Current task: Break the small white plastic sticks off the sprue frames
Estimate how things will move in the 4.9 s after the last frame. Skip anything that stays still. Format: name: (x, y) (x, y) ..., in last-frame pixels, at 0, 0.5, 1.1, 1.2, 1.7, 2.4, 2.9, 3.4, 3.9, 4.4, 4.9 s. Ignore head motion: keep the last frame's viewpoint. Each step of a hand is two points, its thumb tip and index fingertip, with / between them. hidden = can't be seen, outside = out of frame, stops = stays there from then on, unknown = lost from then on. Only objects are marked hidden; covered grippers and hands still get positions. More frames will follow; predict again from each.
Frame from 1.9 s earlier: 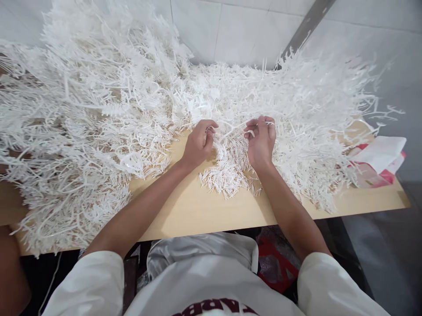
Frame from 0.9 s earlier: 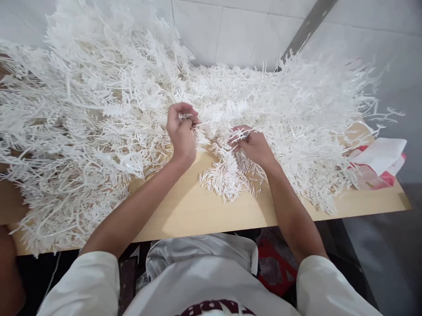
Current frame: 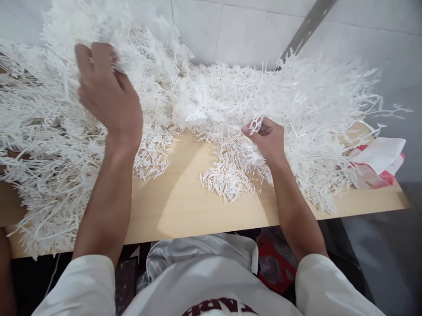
white plastic branched sprue frame: (228, 127) (225, 120) (237, 145) (241, 145) (236, 124) (238, 126) (213, 117) (205, 115) (230, 132) (228, 133) (226, 139)
white plastic leafy sprig: (119, 60) (81, 41) hidden hidden hidden hidden hidden hidden hidden hidden hidden
left hand: (120, 65)/(122, 62) (105, 60)/(103, 49) (222, 147)/(220, 135) (219, 144)/(215, 140) (192, 102)/(182, 88) (209, 127)/(207, 117) unknown
right hand: (242, 128)/(248, 130) (254, 119)/(250, 127) (251, 127)/(244, 132) (257, 123)/(249, 128) (275, 118)/(265, 117) (281, 117)/(274, 127) (231, 141)/(231, 143) (224, 149)/(224, 138) (237, 133)/(243, 113) (234, 131)/(246, 117) (232, 134)/(236, 134)

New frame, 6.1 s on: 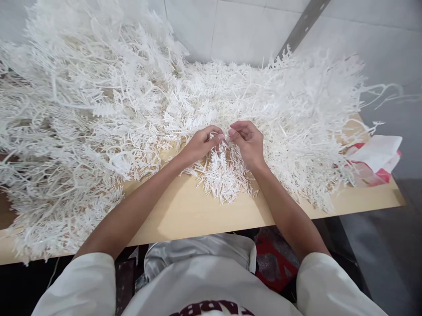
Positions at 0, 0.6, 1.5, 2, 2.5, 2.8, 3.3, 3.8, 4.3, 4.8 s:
left hand: (228, 139)/(223, 139) (220, 142)/(222, 142) (217, 146)/(221, 146) (218, 138)/(220, 139) (217, 137)/(217, 138) (219, 135)/(218, 132) (219, 143)/(224, 141) (222, 133)/(217, 125) (221, 140)/(219, 128) (215, 147)/(217, 137)
right hand: (230, 130)/(231, 128) (224, 140)/(227, 147) (225, 145)/(230, 151) (222, 141)/(220, 140) (226, 145)/(233, 154) (227, 136)/(227, 136) (227, 144)/(231, 151) (233, 135)/(238, 146) (220, 144)/(226, 149) (222, 157)/(226, 159)

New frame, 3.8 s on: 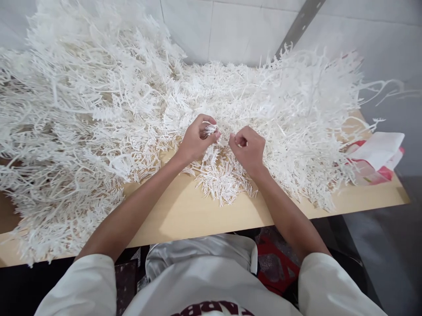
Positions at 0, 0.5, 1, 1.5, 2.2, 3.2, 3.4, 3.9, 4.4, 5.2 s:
white plastic branched sprue frame: (214, 137) (215, 137) (215, 143) (206, 139) (210, 141) (205, 137) (207, 138) (205, 139) (208, 136) (212, 145)
left hand: (220, 133)/(215, 126) (219, 141)/(217, 129) (214, 148)/(215, 138) (211, 134)/(204, 127) (216, 140)/(212, 131) (210, 131)/(205, 124) (210, 130)/(212, 128) (209, 131)/(206, 131) (205, 119)/(209, 124) (216, 142)/(220, 127)
right hand: (231, 135)/(236, 146) (219, 145)/(225, 149) (221, 158)/(225, 160) (223, 146)/(232, 151) (215, 150)/(219, 157) (217, 142)/(226, 151) (212, 144)/(216, 139) (203, 161)/(204, 165) (218, 135)/(221, 136) (217, 135)/(217, 139)

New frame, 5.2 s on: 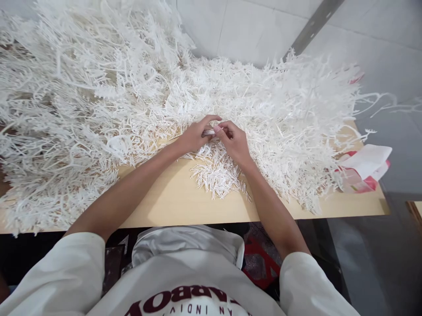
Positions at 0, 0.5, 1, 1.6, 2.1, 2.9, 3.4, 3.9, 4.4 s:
left hand: (215, 135)/(220, 121) (218, 128)/(213, 133) (221, 129)/(213, 137) (220, 130)/(213, 136) (220, 133)/(212, 134) (219, 132)/(212, 136) (217, 129)/(214, 134) (223, 127)/(220, 131) (215, 122)/(215, 129)
right hand: (216, 126)/(216, 132) (229, 119)/(228, 121) (225, 122)/(224, 129) (224, 123)/(221, 119) (241, 116)/(239, 119) (219, 129)/(219, 132) (220, 130)/(219, 131) (223, 126)/(228, 129) (220, 138)/(218, 137)

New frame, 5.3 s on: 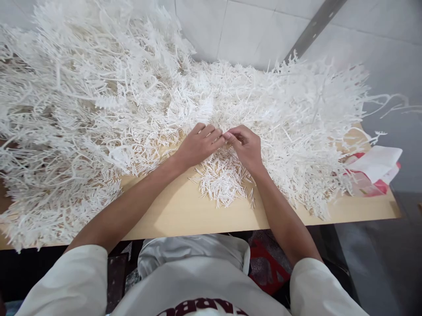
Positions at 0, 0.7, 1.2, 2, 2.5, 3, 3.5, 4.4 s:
white plastic branched sprue frame: (221, 138) (221, 142) (217, 145) (210, 135) (212, 132) (226, 144) (219, 140) (222, 137)
left hand: (219, 139)/(222, 142) (219, 140)/(217, 145) (217, 131)/(217, 135) (207, 115)/(206, 124) (208, 106)/(210, 116) (217, 133)/(219, 133) (213, 126)/(213, 127) (227, 134)/(224, 141)
right hand: (226, 135)/(225, 136) (225, 136)/(225, 142) (226, 130)/(223, 133) (217, 149)/(217, 148) (189, 179)/(186, 181) (235, 129)/(231, 138) (224, 136)/(222, 124) (227, 135)/(231, 129)

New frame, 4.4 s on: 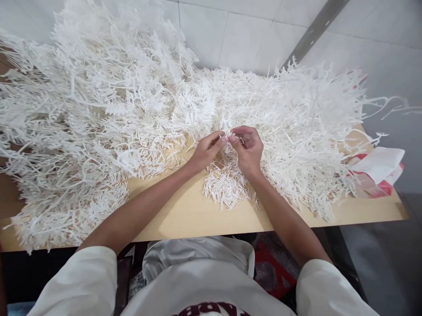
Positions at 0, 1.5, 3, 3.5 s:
white plastic branched sprue frame: (226, 140) (225, 141) (232, 144) (235, 146)
left hand: (230, 137)/(227, 144) (223, 135)/(221, 141) (227, 149)/(227, 148) (225, 154)/(227, 155)
right hand: (230, 138)/(233, 132) (232, 137)/(228, 136) (232, 148)/(239, 153) (231, 153)/(240, 155)

